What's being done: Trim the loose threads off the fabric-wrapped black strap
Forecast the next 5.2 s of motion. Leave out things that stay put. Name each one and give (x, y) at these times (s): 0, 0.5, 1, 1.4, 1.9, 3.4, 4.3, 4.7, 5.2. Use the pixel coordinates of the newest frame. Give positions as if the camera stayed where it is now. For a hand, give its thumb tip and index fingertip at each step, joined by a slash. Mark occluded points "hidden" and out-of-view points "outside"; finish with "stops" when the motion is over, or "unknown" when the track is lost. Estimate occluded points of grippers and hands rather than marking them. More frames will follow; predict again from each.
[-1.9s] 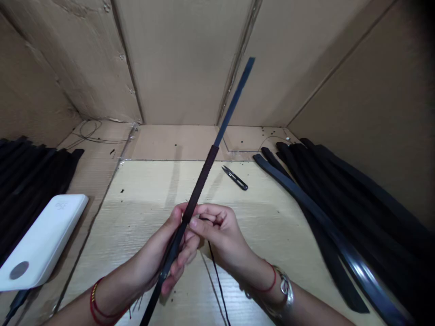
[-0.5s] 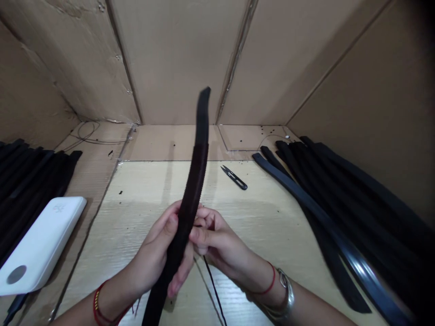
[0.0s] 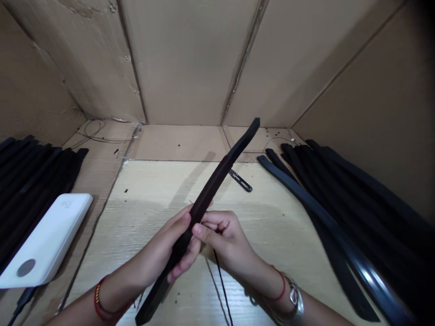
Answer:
fabric-wrapped black strap: (198, 210) (199, 207) (193, 200) (187, 201) (194, 205) (190, 195) (191, 199) (195, 188) (187, 195)
long dark thread: (222, 283) (223, 283) (220, 282) (220, 286) (220, 285) (222, 282) (222, 279) (224, 282) (236, 270)
left hand: (192, 208)/(207, 203) (177, 200)/(212, 208) (186, 204)/(201, 211) (180, 202)/(193, 201) (181, 210)/(207, 212) (179, 204)/(213, 212) (186, 204)/(209, 212) (184, 204)/(204, 205) (189, 200)/(195, 200)
right hand: (192, 225)/(182, 233) (192, 223)/(188, 235) (193, 219)/(180, 239) (191, 224)/(176, 231) (194, 229)/(190, 235) (193, 226)/(196, 225) (197, 214)/(198, 219) (197, 218)/(198, 220) (212, 186)/(203, 196)

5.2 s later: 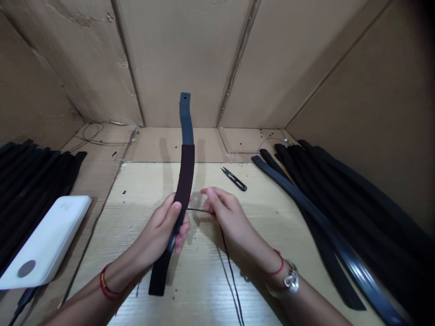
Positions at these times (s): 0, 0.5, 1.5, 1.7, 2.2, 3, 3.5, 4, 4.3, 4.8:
fabric-wrapped black strap: (183, 195) (177, 189) (176, 191) (174, 192) (169, 188) (179, 200) (165, 184) stops
black thread snips: (235, 179) (225, 181) (209, 231) (209, 233) (209, 223) (207, 231) (185, 221) (191, 228) stops
long dark thread: (230, 264) (205, 269) (202, 279) (201, 282) (192, 282) (193, 289) (189, 286) (188, 286) (189, 288) (189, 290)
left hand: (185, 199)/(191, 199) (179, 195)/(186, 195) (175, 205)/(181, 199) (174, 208)/(180, 202) (170, 205)/(178, 207) (182, 206)/(187, 207) (168, 203)/(173, 198) (167, 206)/(173, 199) (169, 209)/(176, 203) (170, 211)/(175, 203)
right hand: (207, 186)/(199, 195) (227, 182)/(227, 181) (178, 227)/(184, 221) (176, 227)/(178, 224) (182, 220)/(187, 220) (181, 221)/(190, 231) (188, 222)/(183, 232) (183, 227)/(183, 230) (182, 230)/(184, 232) (182, 232)/(182, 236)

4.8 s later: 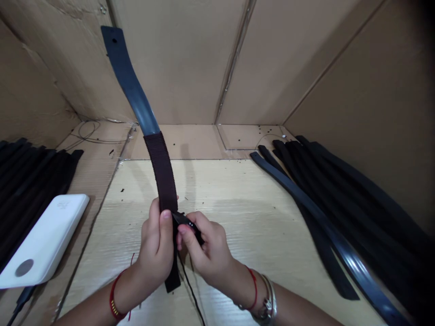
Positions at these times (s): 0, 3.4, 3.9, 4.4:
black thread snips: (189, 225) hidden hidden outside
long dark thread: (188, 284) outside stops

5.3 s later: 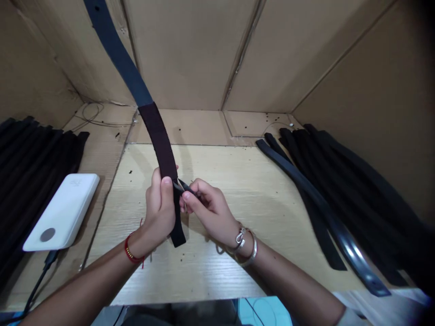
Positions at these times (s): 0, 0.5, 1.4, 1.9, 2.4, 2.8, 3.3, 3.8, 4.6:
fabric-wrapped black strap: (164, 152) (164, 152) (164, 153) (164, 154) (164, 153) (169, 158) stops
black thread snips: (188, 190) (189, 192) (190, 192) (190, 193) (191, 191) (197, 197) (201, 200) stops
left hand: (168, 174)/(176, 168) (168, 174)/(176, 169) (169, 176)/(177, 172) (169, 177)/(177, 174) (170, 179)/(177, 172) (172, 188)/(181, 179) (177, 190)/(187, 184) (174, 184)/(183, 179) (175, 190)/(179, 181)
right hand: (183, 192)/(189, 203) (181, 194)/(190, 202) (183, 195)/(193, 203) (183, 196)/(193, 203) (182, 194)/(193, 204) (183, 200)/(195, 206) (187, 200)/(196, 211) (185, 197)/(194, 210) (188, 198)/(198, 212)

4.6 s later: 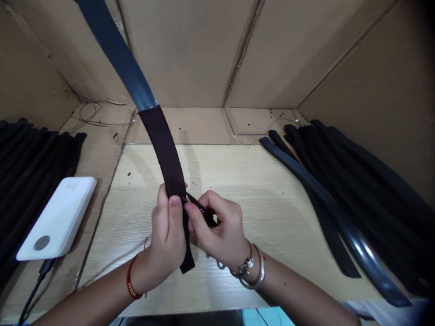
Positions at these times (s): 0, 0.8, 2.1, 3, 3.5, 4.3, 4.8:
fabric-wrapped black strap: (169, 163) (176, 164) (172, 162) (173, 167) (161, 157) (175, 162) (176, 162)
black thread snips: (200, 208) (203, 209) (203, 209) (206, 211) (202, 210) (209, 205) (204, 210)
left hand: (174, 195)/(179, 184) (171, 189)/(192, 186) (171, 191)/(187, 190) (177, 203)/(195, 201) (166, 189)/(181, 185) (176, 194)/(190, 192) (163, 194)/(191, 180)
right hand: (188, 204)/(199, 219) (190, 204)/(203, 218) (185, 214)/(200, 222) (186, 213)/(202, 223) (188, 209)/(198, 222) (193, 200)/(206, 217) (188, 208)/(203, 222)

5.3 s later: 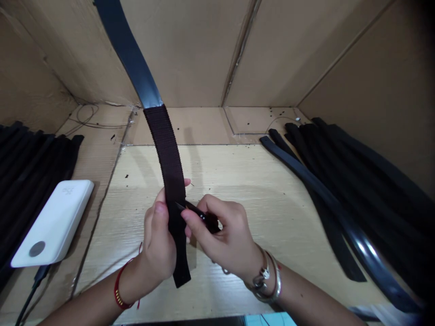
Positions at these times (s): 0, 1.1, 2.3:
fabric-wrapped black strap: (171, 165) (168, 166) (185, 178)
black thread snips: (200, 215) (202, 214) (222, 174)
left hand: (157, 198)/(187, 183) (163, 196)/(183, 186) (188, 179)/(189, 195)
right hand: (183, 213)/(198, 227) (185, 212)/(201, 226) (217, 175)/(219, 176)

